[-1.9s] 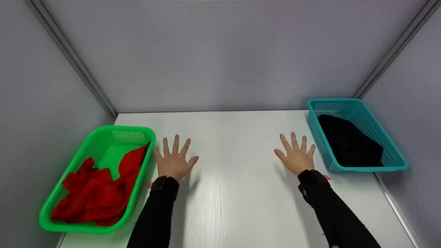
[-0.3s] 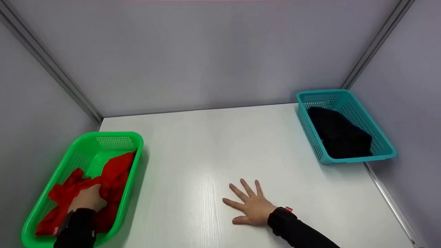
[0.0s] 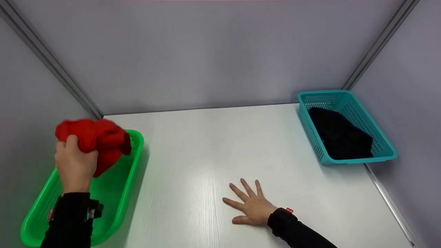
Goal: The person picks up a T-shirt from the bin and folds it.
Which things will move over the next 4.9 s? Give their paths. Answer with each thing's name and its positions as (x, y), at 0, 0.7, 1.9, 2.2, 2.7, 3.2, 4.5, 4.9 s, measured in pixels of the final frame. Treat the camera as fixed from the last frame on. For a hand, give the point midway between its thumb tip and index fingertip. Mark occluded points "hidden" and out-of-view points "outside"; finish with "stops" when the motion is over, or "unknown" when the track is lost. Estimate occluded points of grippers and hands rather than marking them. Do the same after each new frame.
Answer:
red T-shirt: (98, 141) (213, 124) (222, 180) (222, 167) (223, 162) (231, 170) (250, 177) (251, 176)
left hand: (84, 148) (195, 134) (205, 170) (193, 155) (219, 166) (236, 185) unknown
right hand: (227, 210) (227, 210) (246, 175) (265, 174) (252, 179) (245, 164) (261, 133) (258, 134)

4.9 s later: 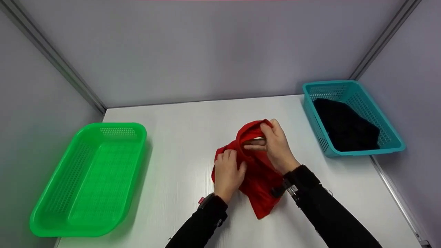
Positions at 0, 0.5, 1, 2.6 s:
red T-shirt: (254, 169) (233, 155) (233, 165) hidden
left hand: (241, 159) (195, 119) (237, 118) unknown
right hand: (262, 126) (270, 126) (247, 132) unknown

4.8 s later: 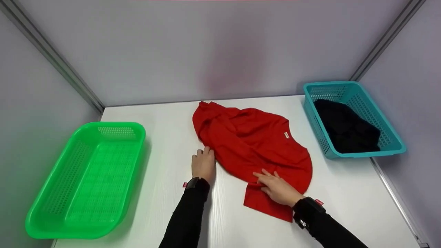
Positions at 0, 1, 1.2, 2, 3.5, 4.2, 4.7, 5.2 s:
red T-shirt: (256, 148) (255, 149) (255, 149) (241, 162) (244, 169) (243, 172) (227, 161) (235, 149)
left hand: (211, 156) (209, 164) (208, 160) (181, 176) (197, 147) (222, 171) (199, 155) (216, 171)
right hand: (258, 188) (259, 186) (259, 186) (273, 171) (282, 171) (280, 157) (254, 182) (279, 156)

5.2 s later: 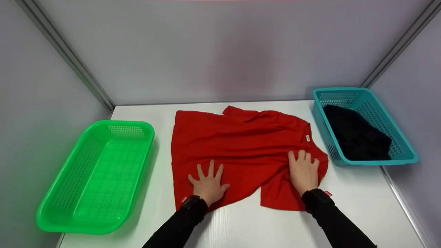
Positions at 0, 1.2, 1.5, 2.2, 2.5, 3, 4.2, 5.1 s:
red T-shirt: (243, 152) (236, 149) (235, 148) (241, 151) (247, 160) (241, 155) (241, 159) (241, 169)
left hand: (223, 173) (170, 188) (166, 179) (168, 172) (169, 182) (167, 169) (192, 187) (186, 189)
right hand: (287, 160) (303, 191) (317, 176) (342, 169) (343, 180) (318, 147) (298, 179) (279, 166)

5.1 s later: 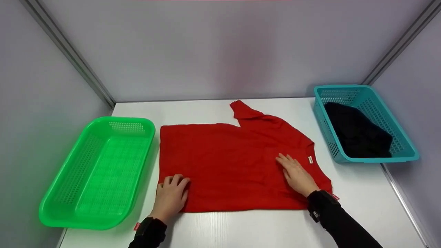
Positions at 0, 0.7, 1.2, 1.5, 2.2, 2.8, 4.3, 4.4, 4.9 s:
red T-shirt: (241, 165) (244, 173) (243, 181) (243, 184) (241, 184) (243, 183) (244, 182) (244, 181) (246, 174)
left hand: (187, 185) (188, 172) (184, 178) (184, 175) (174, 164) (174, 159) (174, 159) (172, 155) (164, 137)
right hand: (280, 163) (291, 165) (286, 164) (287, 166) (275, 156) (276, 142) (290, 144) (296, 136) (305, 107)

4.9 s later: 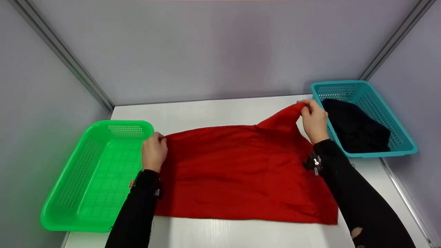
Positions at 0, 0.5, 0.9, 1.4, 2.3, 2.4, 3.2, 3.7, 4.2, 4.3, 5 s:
red T-shirt: (245, 172) (246, 173) (247, 183) (248, 186) (248, 185) (248, 185) (244, 178) (243, 172) (238, 172) (237, 171) (239, 147)
left hand: (163, 139) (167, 145) (164, 166) (167, 184) (195, 181) (194, 181) (188, 183) (203, 189) (229, 202) (231, 203) (239, 180)
right hand: (302, 104) (308, 117) (321, 160) (318, 191) (308, 174) (304, 179) (295, 173) (264, 160) (246, 166) (248, 161) (241, 172)

